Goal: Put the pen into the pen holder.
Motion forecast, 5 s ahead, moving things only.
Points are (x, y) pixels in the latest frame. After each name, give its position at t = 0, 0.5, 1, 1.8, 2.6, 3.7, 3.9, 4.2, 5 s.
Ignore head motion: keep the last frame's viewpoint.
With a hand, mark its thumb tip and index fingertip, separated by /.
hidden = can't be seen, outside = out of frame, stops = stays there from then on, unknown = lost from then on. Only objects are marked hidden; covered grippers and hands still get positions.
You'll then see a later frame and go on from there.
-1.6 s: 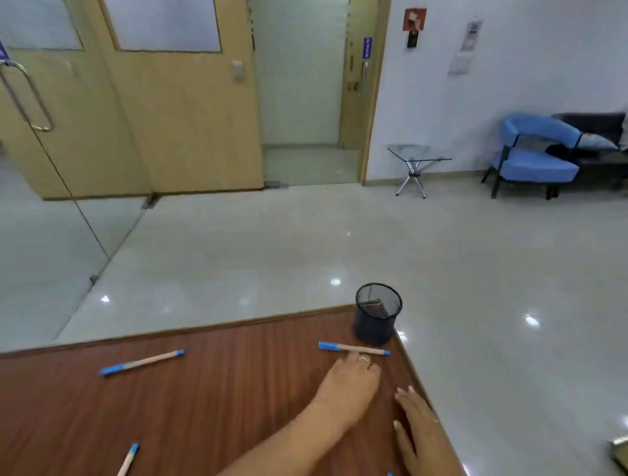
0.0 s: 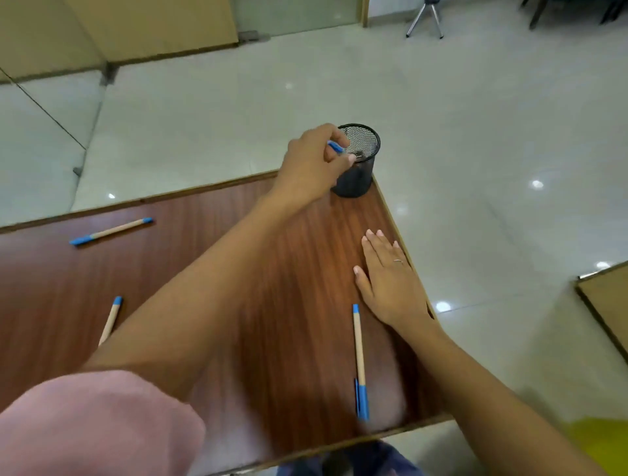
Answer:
beige pen with blue cap: (359, 361) (359, 357) (403, 224) hidden hidden hidden hidden hidden hidden
beige pen with blue cap: (109, 324) (109, 324) (109, 324) (109, 324) (102, 344) (339, 152) hidden hidden hidden
beige pen with blue cap: (112, 232) (112, 232) (112, 232) (112, 232) (112, 232) (112, 232) (112, 232) (112, 232) (193, 192)
left hand: (350, 156)/(346, 149) (354, 378)/(377, 382) (407, 246)/(413, 229) (277, 190)/(268, 183) (97, 366)/(89, 375) (325, 118)/(313, 115) (228, 176)/(229, 189) (115, 235)/(119, 250) (179, 184)/(185, 193)
right hand: (357, 263)/(366, 235) (360, 267)/(368, 241) (343, 274)/(358, 243) (315, 288)/(321, 255) (212, 336)/(220, 286) (282, 286)/(285, 254) (251, 282)/(255, 254) (209, 291)/(220, 256) (236, 282)/(243, 249)

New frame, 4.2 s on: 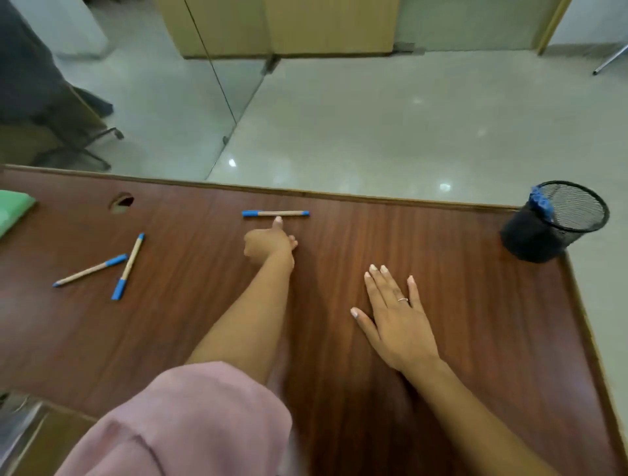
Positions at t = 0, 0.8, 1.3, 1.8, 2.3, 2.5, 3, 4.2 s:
beige pen with blue cap: (276, 213) (368, 206) (581, 191) hidden hidden hidden hidden hidden
beige pen with blue cap: (129, 266) (129, 266) (129, 266) (129, 266) (129, 266) (129, 266) (172, 263) hidden
left hand: (279, 219)/(276, 233) (359, 195)/(363, 206) (591, 176)/(576, 186) (376, 229)/(374, 234) (142, 295)/(120, 296) (123, 291)/(95, 300) (145, 284)/(145, 286) (434, 204)/(425, 210)
right hand: (355, 307)/(368, 273) (380, 307)/(392, 275) (446, 327)/(462, 292) (393, 317)/(404, 287) (267, 335)/(281, 298) (263, 332)/(276, 296) (270, 331)/(278, 293) (422, 298)/(439, 270)

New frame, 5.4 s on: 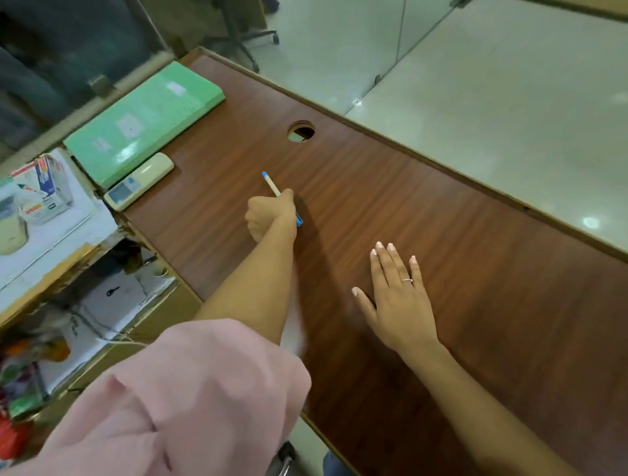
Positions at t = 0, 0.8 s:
beige pen with blue cap: (282, 198) outside
left hand: (288, 189)/(277, 204) outside
right hand: (357, 284)/(376, 252) outside

